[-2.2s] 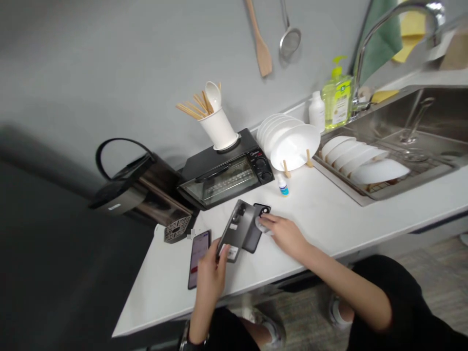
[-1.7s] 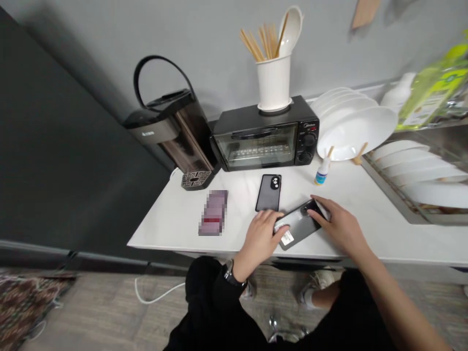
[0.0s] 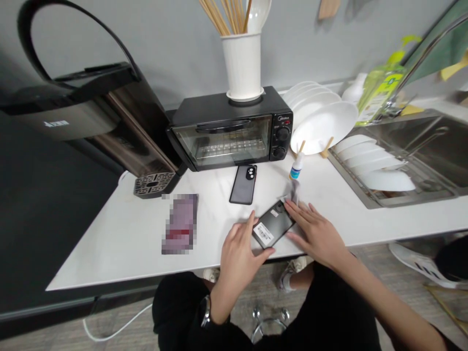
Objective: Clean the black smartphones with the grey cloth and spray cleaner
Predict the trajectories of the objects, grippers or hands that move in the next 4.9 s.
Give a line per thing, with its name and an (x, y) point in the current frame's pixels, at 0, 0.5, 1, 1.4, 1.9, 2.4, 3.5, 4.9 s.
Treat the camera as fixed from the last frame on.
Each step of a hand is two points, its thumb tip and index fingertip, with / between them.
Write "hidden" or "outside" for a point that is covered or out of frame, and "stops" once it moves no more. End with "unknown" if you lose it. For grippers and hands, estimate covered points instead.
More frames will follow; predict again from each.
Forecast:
black smartphone with white barcode sticker: (274, 223) (280, 214) (274, 220) (272, 222) (271, 223) (279, 213) (271, 221) (278, 212)
grey cloth: (295, 194) (262, 232) (288, 194) (280, 202) (276, 198) (258, 226) (281, 194) (260, 228)
right hand: (273, 252)/(269, 218) (277, 261)/(266, 232) (274, 244)/(268, 214) (278, 252)/(268, 216) (275, 223)/(268, 207) (268, 251)/(262, 212) (271, 245)/(267, 210) (267, 258)/(261, 213)

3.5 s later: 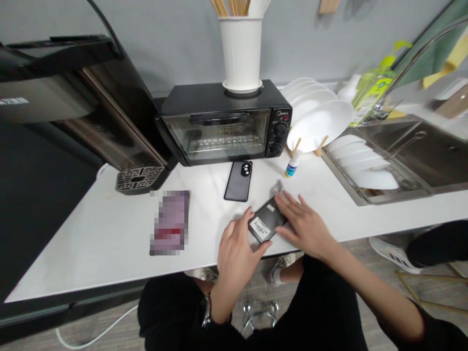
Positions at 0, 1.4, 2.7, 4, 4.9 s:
black smartphone with white barcode sticker: (268, 218) (275, 209) (269, 214) (273, 209) (268, 220)
grey cloth: (279, 191) (257, 226) (277, 189) (252, 229) (277, 202)
left hand: (263, 241)/(251, 208) (266, 239)/(250, 202) stops
right hand: (268, 243)/(264, 208) (264, 256)/(258, 211) (262, 254)/(256, 212) (268, 230)/(267, 200) (270, 250)/(270, 212)

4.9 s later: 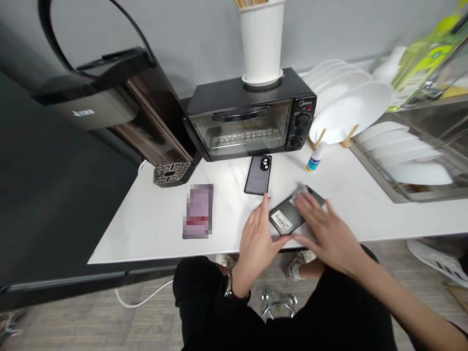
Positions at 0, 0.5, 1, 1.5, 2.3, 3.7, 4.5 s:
black smartphone with white barcode sticker: (291, 213) (302, 209) (292, 212) (291, 217) (296, 210) (290, 209) (288, 212)
grey cloth: (301, 195) (280, 215) (302, 185) (301, 190) (324, 193) (311, 190) (291, 205)
left hand: (292, 234)/(269, 194) (286, 232)/(269, 195) (284, 232)/(268, 194) (289, 234)/(270, 194) (283, 229)/(277, 205) (278, 221)/(284, 213) (278, 220)/(283, 216)
right hand: (293, 241)/(293, 204) (287, 240)/(281, 208) (287, 233)/(282, 205) (289, 229)/(285, 202) (314, 226)/(308, 205) (283, 223)/(291, 191) (282, 230)/(283, 203)

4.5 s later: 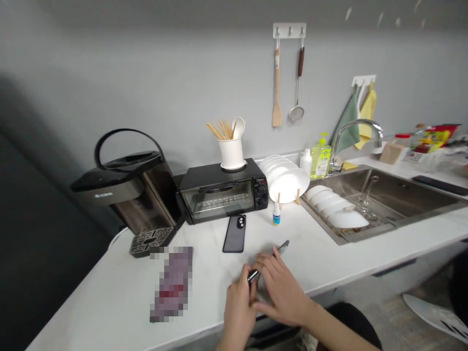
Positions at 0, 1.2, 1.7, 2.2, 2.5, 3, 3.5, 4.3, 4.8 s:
black smartphone with white barcode sticker: (262, 266) (260, 264) (261, 261) (269, 253) (267, 254) (261, 265) (261, 267) (257, 262) (256, 257)
grey cloth: (262, 257) (266, 238) (267, 240) (253, 278) (243, 265) (271, 236) (270, 249) (262, 255) (261, 237)
left hand: (254, 277)/(259, 272) (253, 278)/(255, 269) (252, 278)/(255, 269) (252, 281)/(253, 268) (254, 285)/(256, 272) (253, 278)/(255, 271) (253, 278)/(256, 271) (253, 273)/(253, 269) (260, 257)/(259, 249)
right hand: (256, 285)/(255, 257) (250, 284)/(256, 245) (253, 286)/(256, 246) (249, 306)/(247, 254) (249, 313)/(243, 262) (251, 282)/(257, 241) (254, 278)/(258, 243) (259, 266)/(251, 246) (266, 237)/(254, 229)

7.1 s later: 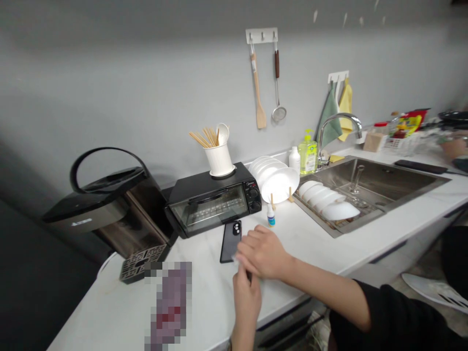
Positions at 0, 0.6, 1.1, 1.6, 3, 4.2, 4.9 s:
black smartphone with white barcode sticker: (249, 274) (269, 256) (274, 257) (270, 256) (256, 270) (269, 251) (264, 277)
grey cloth: (238, 255) (252, 275) (258, 267) (245, 287) (263, 253) (252, 272) (283, 268)
left hand: (255, 262)/(257, 261) (258, 275)/(260, 274) (258, 280)/(264, 283) (256, 276)/(262, 278) (254, 265)/(243, 263) (258, 273)/(266, 278) (258, 289)/(259, 275)
right hand: (235, 249)/(245, 251) (255, 276)/(251, 255) (253, 306)/(247, 266) (258, 309)/(252, 261) (263, 268)/(250, 256) (245, 283)/(255, 279) (282, 282)/(270, 271)

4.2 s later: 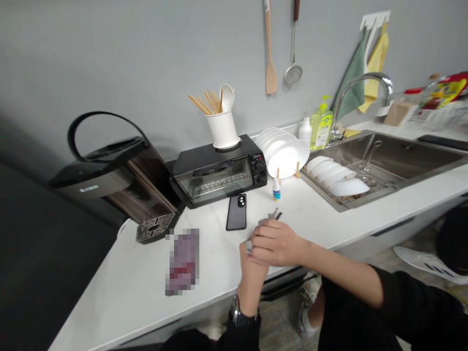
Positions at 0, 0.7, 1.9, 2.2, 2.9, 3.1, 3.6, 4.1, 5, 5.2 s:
black smartphone with white barcode sticker: (273, 220) (268, 242) (274, 232) (277, 233) (278, 234) (267, 245) (269, 240) (273, 239) (279, 234) (278, 235)
grey cloth: (257, 237) (286, 235) (255, 243) (260, 240) (259, 241) (270, 230) (284, 232) (280, 220) (265, 247) (262, 253)
left hand: (262, 238)/(268, 243) (261, 252)/(262, 240) (254, 260)/(245, 227) (262, 258)/(247, 226) (265, 259)/(248, 227) (264, 259)/(247, 227) (264, 260)/(259, 238) (255, 234)/(256, 241) (272, 259)/(255, 233) (269, 257)/(256, 234)
right hand: (250, 246)/(259, 243) (284, 247)/(273, 237) (258, 291)/(251, 250) (264, 281)/(258, 241) (262, 274)/(256, 240) (262, 269)/(256, 239) (293, 244)/(280, 233) (287, 225)/(272, 217) (272, 268)/(262, 240) (268, 280)/(258, 246)

